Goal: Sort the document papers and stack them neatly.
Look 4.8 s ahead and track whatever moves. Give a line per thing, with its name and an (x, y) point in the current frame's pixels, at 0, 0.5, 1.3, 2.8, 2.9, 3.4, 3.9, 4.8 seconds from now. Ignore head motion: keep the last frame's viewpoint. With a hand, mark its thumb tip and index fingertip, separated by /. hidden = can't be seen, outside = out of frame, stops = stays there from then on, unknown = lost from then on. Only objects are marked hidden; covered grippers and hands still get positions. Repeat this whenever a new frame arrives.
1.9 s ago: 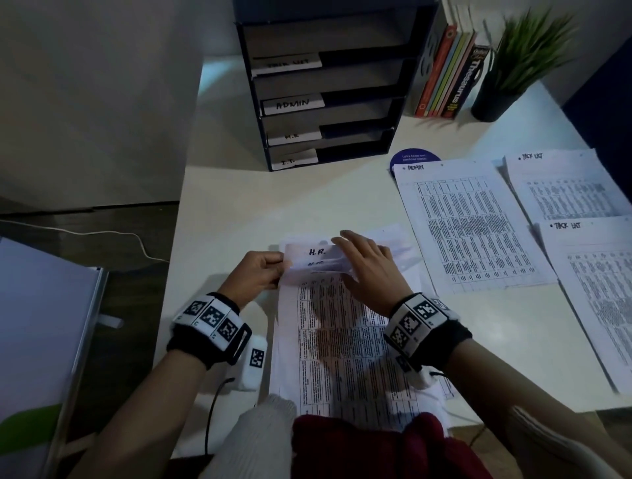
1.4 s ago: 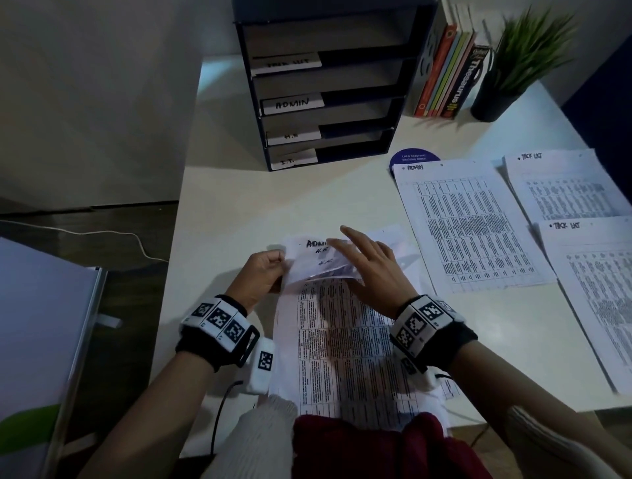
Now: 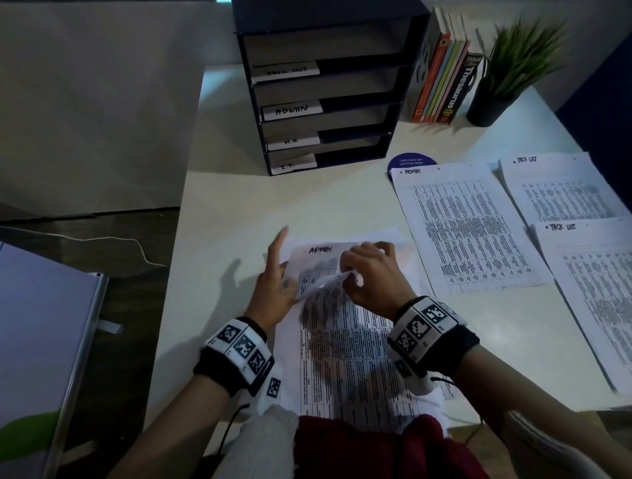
H.R. sheets: hidden (328, 252) (329, 253) (333, 253) (333, 253) (320, 250) (326, 252) (358, 189)
left hand: (297, 278)/(296, 230) (287, 253)/(286, 227) (303, 258)/(301, 268) (298, 261)/(296, 238) (300, 265)/(302, 247) (304, 248)/(306, 232) (307, 260)/(311, 266) (341, 95)/(335, 145)
right hand: (345, 275)/(340, 269) (349, 304)/(336, 288) (344, 300)/(331, 284) (344, 302)/(334, 285) (345, 304)/(335, 286) (340, 284)/(329, 275) (340, 286)/(336, 281) (379, 145)/(380, 137)

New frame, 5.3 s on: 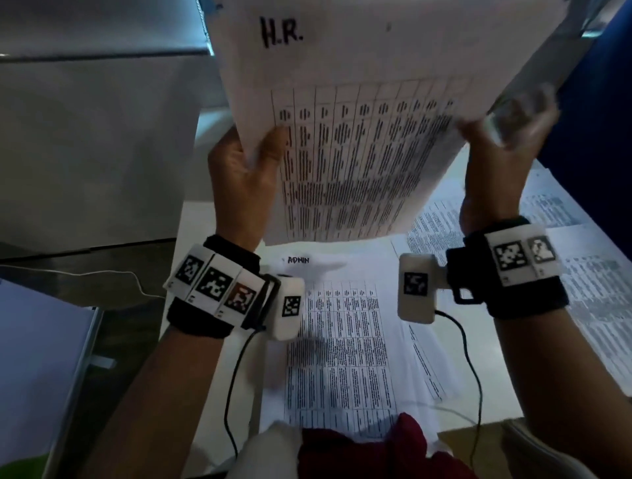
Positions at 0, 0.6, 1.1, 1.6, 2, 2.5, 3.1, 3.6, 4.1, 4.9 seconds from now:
H.R. sheets: (360, 123) (396, 175) (493, 300) (484, 315) stops
paper stack with Admin top sheet: (341, 351) (341, 351) (341, 351) (341, 351) (341, 351) (333, 347) (333, 349) (334, 348) (332, 348) (327, 343)
left hand: (283, 125)/(277, 110) (341, 173)/(336, 161) (438, 284)/(423, 262) (440, 311)/(415, 292) (390, 274)/(390, 265) (284, 295)/(274, 264) (281, 281)/(278, 254) (295, 289)/(278, 259) (288, 279)/(292, 273) (298, 281)/(294, 271)
right hand: (456, 122)/(505, 90) (448, 200)/(461, 200) (566, 295)/(556, 282) (526, 316)/(526, 292) (455, 279)/(453, 255) (341, 339)/(335, 299) (340, 336)/(333, 292) (340, 336)/(334, 291) (299, 281)/(307, 279) (297, 266)/(300, 272)

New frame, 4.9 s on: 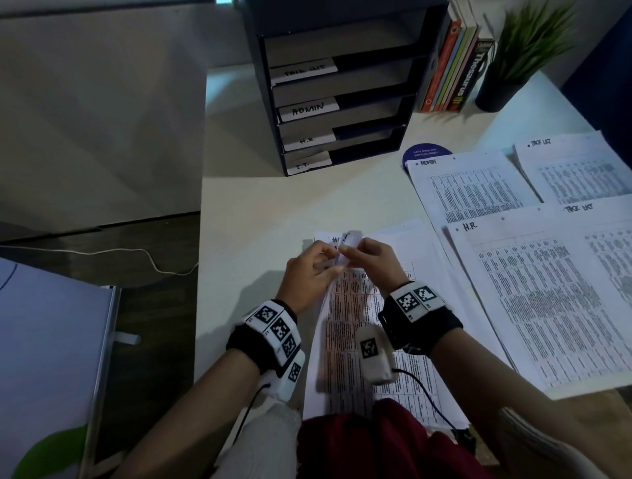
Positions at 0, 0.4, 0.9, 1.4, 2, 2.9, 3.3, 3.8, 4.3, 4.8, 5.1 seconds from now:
paper stack with Admin top sheet: (375, 328) (377, 328) (375, 327) (377, 329) (376, 329) (377, 329) (378, 330) (379, 329) (379, 331) (380, 330) (386, 335)
Task List sheets: hidden (331, 249) (335, 238) (335, 255) (342, 254) (341, 256) (341, 257) (342, 257) (344, 258) (338, 256) (321, 255)
left hand: (342, 266)/(337, 254) (320, 260)/(321, 237) (349, 261)/(342, 254) (319, 264)/(326, 258) (327, 251)/(327, 252) (342, 257)/(340, 256) (332, 256)/(334, 259) (352, 269)/(352, 261) (327, 258)/(329, 261) (332, 251)/(332, 250) (336, 269)/(341, 276)
right hand: (338, 248)/(342, 255) (354, 244)/(347, 259) (343, 236)/(341, 255) (371, 253)/(369, 246) (363, 251)/(367, 257) (360, 248)/(374, 262) (378, 257)/(372, 264) (343, 249)/(364, 259) (372, 261)/(381, 271) (376, 252)/(375, 232) (359, 242)/(363, 242)

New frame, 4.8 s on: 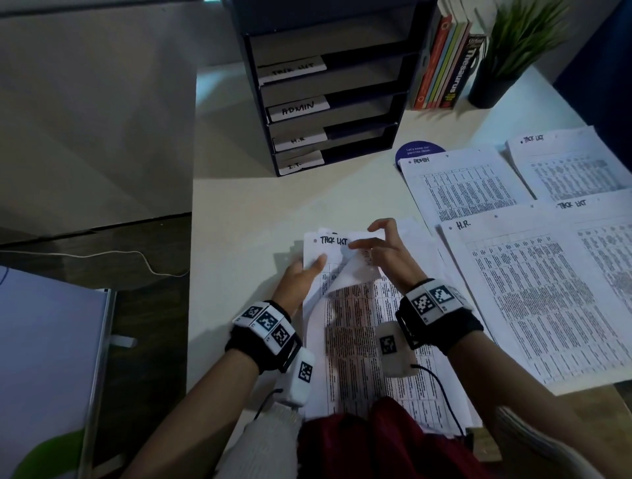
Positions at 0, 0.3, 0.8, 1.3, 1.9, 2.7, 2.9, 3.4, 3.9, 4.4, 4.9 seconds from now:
paper stack with Admin top sheet: (373, 331) (381, 336) (382, 336) (370, 314) stops
Task List sheets: (331, 257) (314, 256) (329, 246) (320, 91) (392, 210) (499, 158) (535, 110) (615, 44) (563, 64) (567, 183) (571, 148)
Task List sheet: (605, 261) (605, 261) (605, 261) (605, 261) (605, 261) (605, 261) (605, 261) (615, 288) outside outside (607, 257)
left hand: (324, 252)/(325, 251) (329, 270)/(335, 277) (323, 268)/(320, 264) (256, 71)/(216, 30) (353, 196)/(337, 176) (444, 182)/(442, 177) (483, 149)/(468, 147) (552, 104)/(537, 90) (529, 117)/(509, 108) (566, 216)/(544, 183) (564, 202)/(553, 203)
right hand: (368, 253)/(367, 233) (352, 242)/(356, 243) (364, 252)/(357, 250) (360, 246)/(379, 206) (448, 235)/(462, 212) (567, 206)/(562, 195) (591, 217)/(584, 204) (585, 239)/(571, 196) (631, 198)/outside outside (576, 181)/(577, 164)

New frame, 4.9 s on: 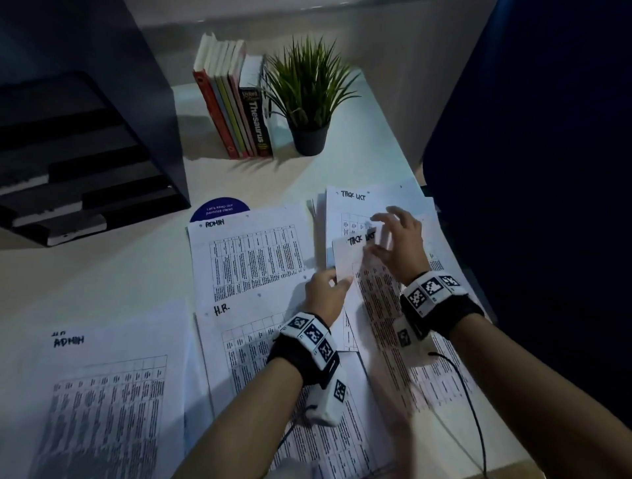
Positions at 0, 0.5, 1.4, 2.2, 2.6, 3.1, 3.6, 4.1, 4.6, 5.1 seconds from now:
Task List sheets: (360, 212) (374, 222) (381, 224) (390, 219) (389, 238) (483, 267) (414, 244) (384, 260) (370, 243) (375, 249)
Task List sheet: (420, 326) (427, 334) (424, 338) (420, 321) (418, 288) hidden hidden hidden hidden hidden
left hand: (350, 274)/(348, 272) (373, 271)/(364, 253) (354, 267)/(350, 283) (377, 292)/(367, 264) (367, 278)/(370, 261) (426, 271)/(385, 236) (358, 259)/(346, 227) (353, 288)/(326, 262) (352, 275)/(325, 246) (347, 270)/(322, 257)
right hand: (366, 249)/(370, 229) (357, 243)/(366, 251) (371, 260)/(381, 249) (410, 237)/(418, 208) (470, 264)/(492, 259) (530, 280)/(547, 255) (480, 237)/(480, 231) (451, 253)/(449, 246) (421, 239)/(428, 241) (417, 247)/(441, 246)

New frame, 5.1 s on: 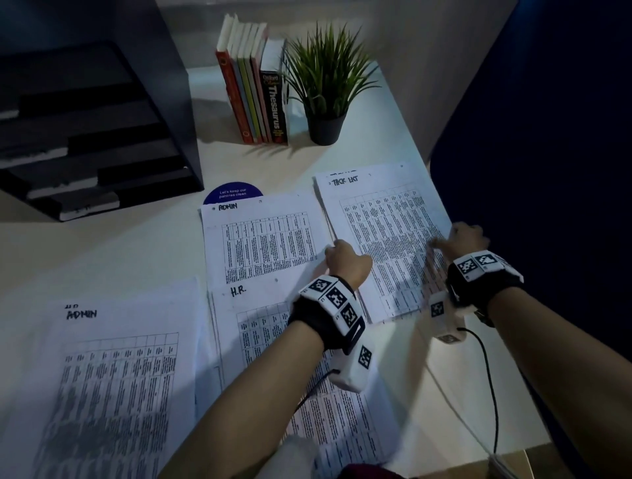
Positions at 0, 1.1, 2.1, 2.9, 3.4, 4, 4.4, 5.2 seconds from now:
H.R. sheets: (301, 365) (301, 365) (301, 365) (287, 381) (279, 378) (303, 370) stops
paper stack with Admin top sheet: (114, 387) (114, 387) (114, 387) (114, 387) (114, 387) (142, 395) (138, 407) (171, 432)
Task List sheets: (387, 240) (432, 102) (384, 223) (395, 219) stops
left hand: (360, 259)/(334, 246) (353, 140)/(349, 130) (339, 232)/(342, 232) (226, 300)/(201, 289) (182, 301)/(183, 283) (86, 318)/(82, 301) (35, 311)/(58, 319) (91, 369)/(82, 371)
right hand: (428, 241)/(451, 242) (476, 178)/(494, 156) (394, 236)/(417, 196) (337, 324)/(351, 308) (274, 323)/(288, 292) (165, 361)/(170, 320) (155, 352)/(154, 307) (135, 376)/(134, 361)

